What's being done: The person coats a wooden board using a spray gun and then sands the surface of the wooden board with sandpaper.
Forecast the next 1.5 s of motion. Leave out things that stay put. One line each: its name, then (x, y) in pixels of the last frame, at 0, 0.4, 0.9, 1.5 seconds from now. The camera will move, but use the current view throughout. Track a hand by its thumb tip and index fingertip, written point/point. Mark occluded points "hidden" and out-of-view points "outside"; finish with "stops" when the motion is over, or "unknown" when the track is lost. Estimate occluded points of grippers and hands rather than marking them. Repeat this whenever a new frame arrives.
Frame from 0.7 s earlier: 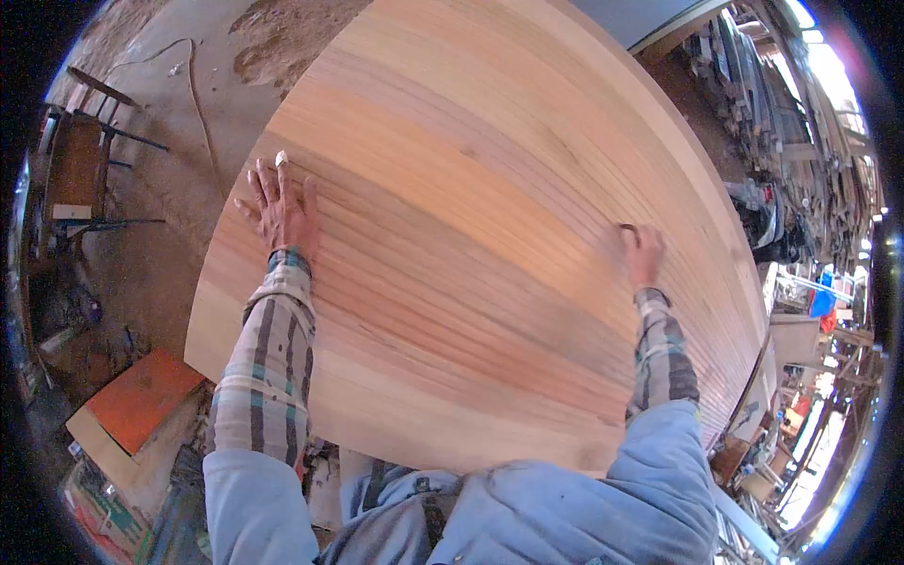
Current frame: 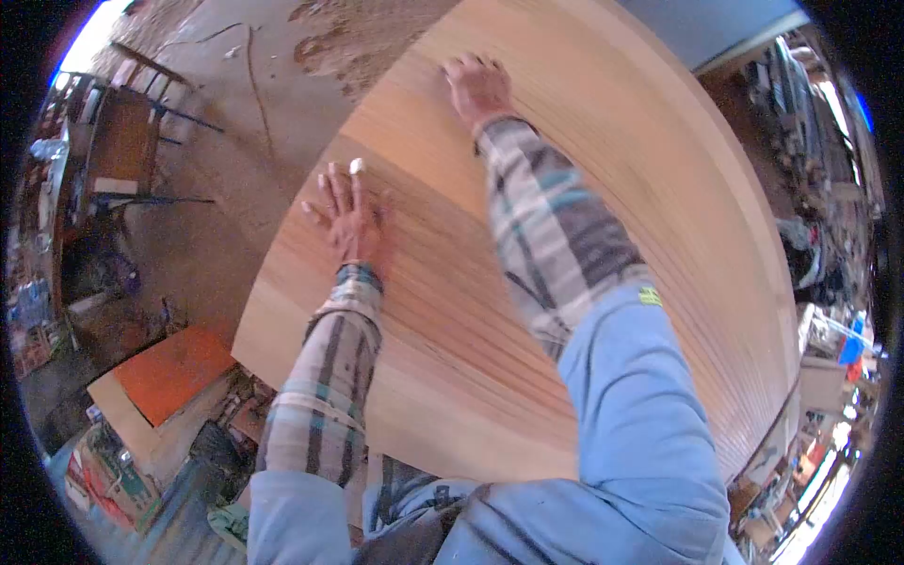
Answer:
small piece of sandpaper: (460, 66) (686, 279) (392, 40) (694, 289)
right hand: (461, 75)/(458, 67) (679, 276)/(680, 269) (397, 46)/(401, 45) (686, 284)/(689, 282)

